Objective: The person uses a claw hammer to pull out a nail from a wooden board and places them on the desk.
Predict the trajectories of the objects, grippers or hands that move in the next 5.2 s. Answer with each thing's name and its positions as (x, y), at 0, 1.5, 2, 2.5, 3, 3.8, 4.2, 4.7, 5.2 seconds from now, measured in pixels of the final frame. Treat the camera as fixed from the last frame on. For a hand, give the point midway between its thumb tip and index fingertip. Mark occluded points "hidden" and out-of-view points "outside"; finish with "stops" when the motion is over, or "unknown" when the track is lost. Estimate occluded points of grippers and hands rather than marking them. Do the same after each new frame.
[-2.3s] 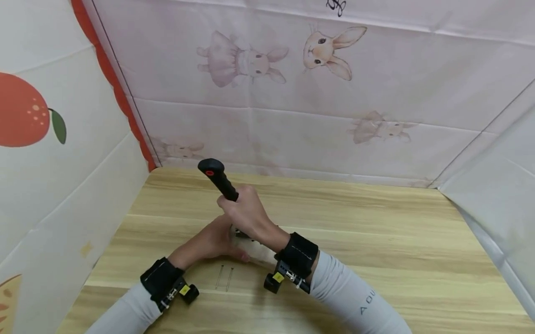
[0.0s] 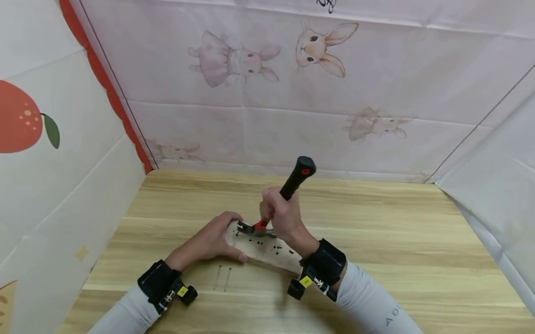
claw hammer with red and black handle: (278, 203) (298, 206) (299, 208) (303, 213) (329, 220) (339, 225) (350, 225) (367, 238) (368, 256)
thin metal nail: (238, 231) (242, 232) (244, 234) (243, 226) hidden hidden (206, 280) (208, 277) hidden
left hand: (240, 237) (243, 233) (242, 236) (238, 231) (208, 256) (201, 274) (203, 269) (214, 256) (235, 242)
right hand: (266, 201) (291, 203) (291, 206) (295, 213) (320, 217) (331, 222) (341, 221) (353, 232) (354, 249)

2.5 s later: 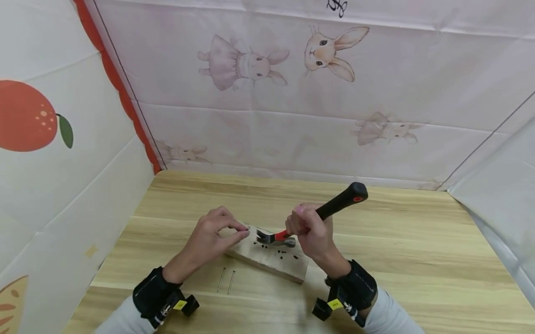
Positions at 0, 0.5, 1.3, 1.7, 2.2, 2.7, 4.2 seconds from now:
claw hammer with red and black handle: (309, 219) (335, 227) (345, 232) (357, 233) (375, 246) (375, 265) (352, 266)
thin metal nail: (248, 229) hidden hidden (210, 282) (212, 279) hidden hidden
left hand: (243, 234) (213, 258) (205, 275) (207, 271) (219, 258) (240, 245) (246, 240)
right hand: (300, 218) (327, 223) (337, 229) (348, 228) (360, 239) (361, 257) (342, 249)

